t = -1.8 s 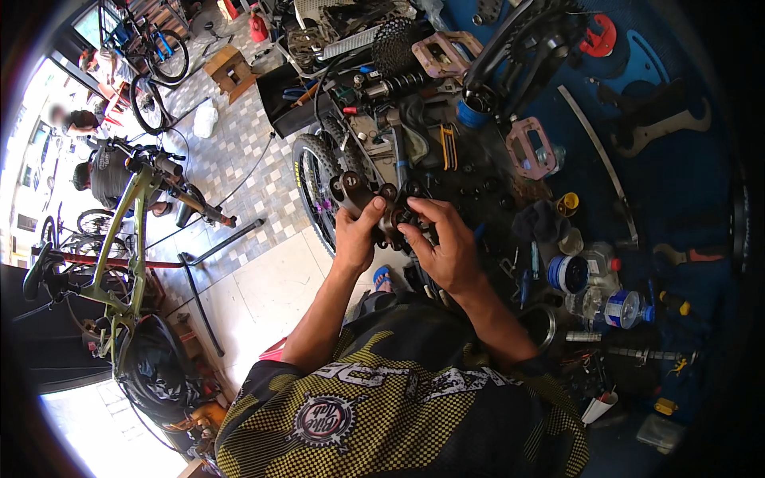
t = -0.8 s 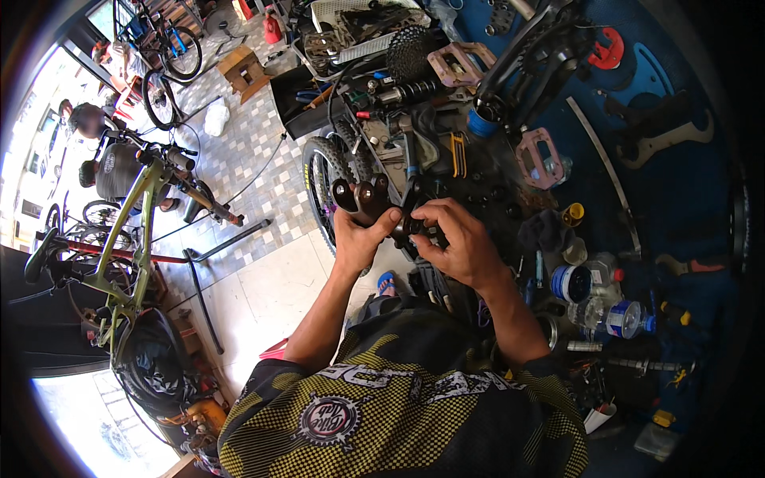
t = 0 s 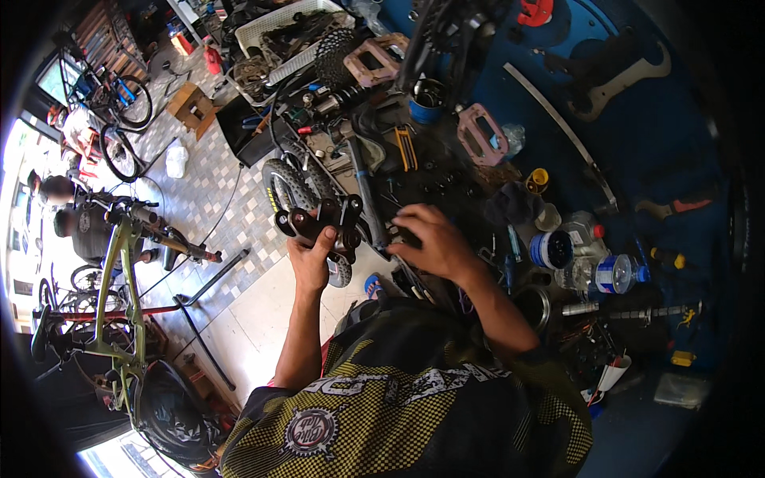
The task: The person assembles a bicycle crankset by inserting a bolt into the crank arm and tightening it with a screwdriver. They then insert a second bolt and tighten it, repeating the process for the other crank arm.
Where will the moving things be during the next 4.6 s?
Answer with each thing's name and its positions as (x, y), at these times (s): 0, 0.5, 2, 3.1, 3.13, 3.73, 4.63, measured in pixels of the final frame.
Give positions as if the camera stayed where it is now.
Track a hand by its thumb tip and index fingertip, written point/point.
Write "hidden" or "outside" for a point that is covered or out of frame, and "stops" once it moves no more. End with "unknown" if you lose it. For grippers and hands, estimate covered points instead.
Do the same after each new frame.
dark metal bicycle linkage (crank part): (323, 225) (307, 239) (283, 227) (271, 231) (271, 230) (255, 221) (243, 220)
blue T-handle hex driver: (509, 270) hidden (457, 211) (387, 245) (388, 242) (385, 225) (372, 213)
left hand: (331, 229)/(326, 212) (321, 236)/(323, 239) (295, 224)/(300, 227) (290, 229)/(277, 219) (289, 229)/(275, 218) (280, 220)/(260, 211) (267, 215)/(238, 207)
right hand: (393, 245)/(398, 222) (387, 173)/(381, 157) (471, 216)/(469, 202) (431, 236)/(412, 214) (428, 239)/(412, 210) (423, 226)/(418, 179) (425, 221)/(407, 183)

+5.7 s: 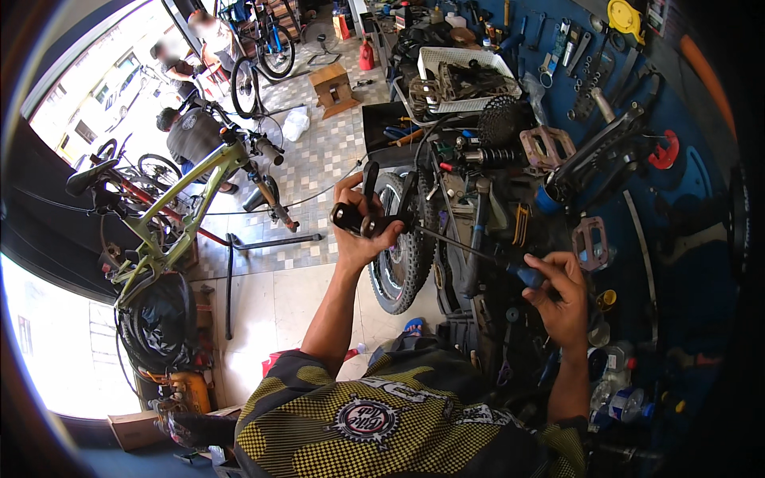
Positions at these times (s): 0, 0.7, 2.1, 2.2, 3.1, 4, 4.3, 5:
dark metal bicycle linkage (crank part): (371, 215) (357, 236) (382, 229) (384, 227) (394, 227) (412, 219) (410, 228) (409, 219)
blue T-handle hex driver: (507, 264) (511, 276) (496, 254) (468, 252) (464, 252) (466, 245) (471, 260) (485, 239)
left hand: (404, 222)/(365, 209) (402, 251)/(350, 218) (393, 228)/(389, 215) (399, 229)/(391, 209) (426, 230)/(393, 212) (433, 228)/(420, 210) (436, 236)/(406, 219) (433, 229)/(409, 200)
right hand: (526, 287)/(539, 244) (521, 303)/(524, 265) (492, 259)/(498, 227) (468, 262)/(466, 235) (467, 239)/(467, 230) (473, 252)/(479, 225) (475, 252)/(468, 233) (468, 257)/(488, 211)

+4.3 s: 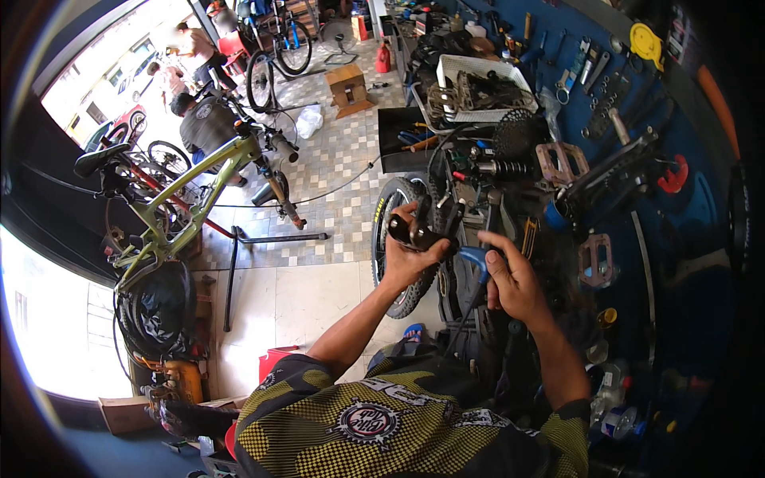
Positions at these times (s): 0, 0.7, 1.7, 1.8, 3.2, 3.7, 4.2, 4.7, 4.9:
dark metal bicycle linkage (crank part): (422, 233) (422, 224) (411, 229) (409, 227) (397, 221) (394, 216) (425, 237) (434, 224) (437, 238)
blue T-handle hex driver: (480, 269) (496, 249) (468, 268) (467, 268) (474, 248) (504, 252) (512, 231) (458, 256) (426, 307)
left hand: (447, 243)/(419, 224) (445, 236)/(422, 206) (433, 242)/(418, 214) (431, 239)/(416, 213) (424, 224)/(403, 200) (369, 201)/(399, 207) (407, 224)/(425, 229) (418, 217)/(452, 216) (404, 218)/(460, 225)
right hand: (485, 261)/(480, 241) (479, 266)/(501, 221) (495, 290)/(477, 261) (489, 295)/(470, 270) (475, 253)/(451, 267) (492, 262)/(480, 261) (488, 243)/(484, 234) (451, 267)/(454, 251) (437, 291)/(437, 283)

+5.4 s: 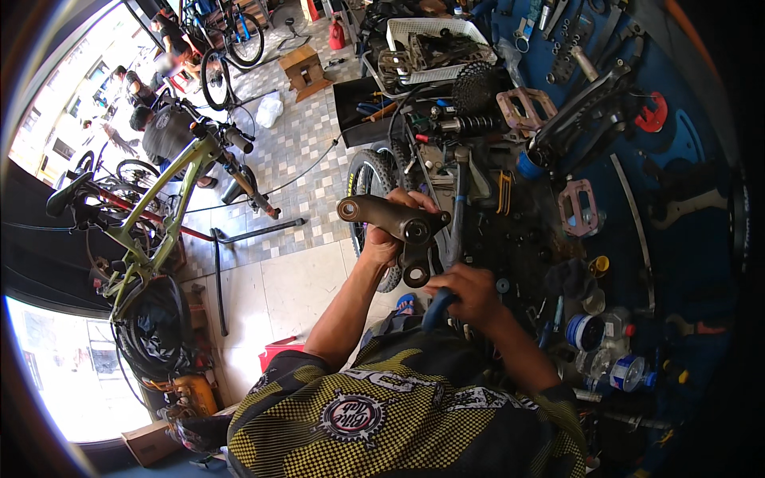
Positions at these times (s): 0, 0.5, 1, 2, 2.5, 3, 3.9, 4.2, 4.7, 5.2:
dark metal bicycle linkage (crank part): (398, 225) (403, 229) (412, 244) (482, 266) (449, 241) (410, 241) (418, 246) (416, 242) (402, 201) (429, 193)
blue T-handle hex driver: (439, 307) (496, 281) (488, 268) (482, 269) (479, 269) (449, 264) (465, 267) (454, 252) (437, 229) (477, 231)
left hand: (366, 243)/(414, 210) (386, 253)/(420, 217) (429, 280)/(423, 224) (478, 287)/(480, 200) (442, 256)/(454, 212) (407, 221)/(416, 229) (427, 230)/(424, 238) (424, 222)/(422, 232) (399, 189)/(412, 199) (441, 191)/(431, 193)
right hand: (433, 294)/(431, 283) (484, 287)/(487, 265) (480, 267)/(481, 253) (504, 237)/(466, 228) (504, 239)/(488, 253) (436, 260)/(446, 260) (453, 271)/(479, 231) (462, 270)/(451, 255) (497, 282)/(487, 261) (489, 294)/(477, 272)

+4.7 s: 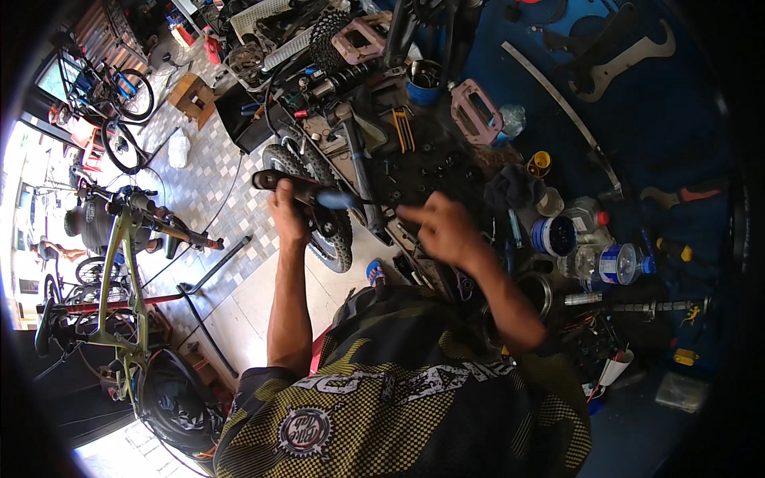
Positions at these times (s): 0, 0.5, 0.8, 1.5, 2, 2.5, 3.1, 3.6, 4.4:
dark metal bicycle linkage (crank part): (293, 188) (319, 167) (343, 178) (339, 178) (337, 179) (343, 172) (358, 172) (352, 173) (332, 188)
blue T-handle hex driver: (337, 200) (381, 183) (392, 199) (395, 191) (387, 188) (401, 191) (414, 180) (436, 184) (418, 181)
left hand: (282, 179)/(305, 180) (328, 160)/(324, 165) (357, 178)/(347, 179) (349, 169)/(346, 177) (345, 168)/(346, 178) (358, 165)/(354, 175) (373, 169)/(357, 172) (365, 170)/(360, 175) (344, 187)/(336, 186)
right hand: (425, 227)/(404, 210) (423, 242)/(398, 225) (411, 202)/(381, 173) (405, 199)/(407, 183) (391, 247)/(365, 232) (412, 235)/(375, 225) (408, 191)/(400, 170) (410, 193)/(414, 184) (395, 194)/(397, 180)

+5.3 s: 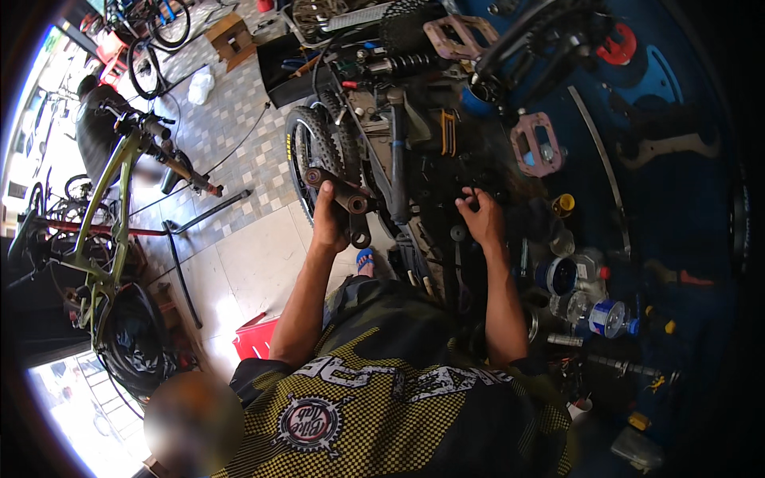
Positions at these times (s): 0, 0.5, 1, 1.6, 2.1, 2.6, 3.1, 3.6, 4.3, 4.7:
dark metal bicycle linkage (crank part): (344, 200) (339, 208) (344, 207) (354, 205) (348, 203) (322, 222) (309, 229) (306, 231) (309, 224) (299, 228)
black round-headed bolt: hidden hidden hidden (472, 190) (456, 206) (431, 241) (400, 263) (398, 266) (400, 251) hidden
left hand: (323, 183)/(355, 187) (314, 189)/(347, 192) (320, 189)/(352, 192) (333, 184)/(369, 193) (325, 173)/(372, 197) (316, 210)/(326, 208) (287, 223)/(301, 223) (291, 218)/(302, 224) (295, 216)/(302, 217) (282, 222)/(290, 225)
right hand: (459, 202)/(468, 189) (486, 199)/(492, 188) (459, 178)/(460, 164) (474, 199)/(471, 175) (459, 217)/(453, 194) (426, 249)/(425, 223) (401, 273)/(396, 252) (399, 272)/(396, 253) (401, 260)/(399, 237) (454, 185)/(453, 173)

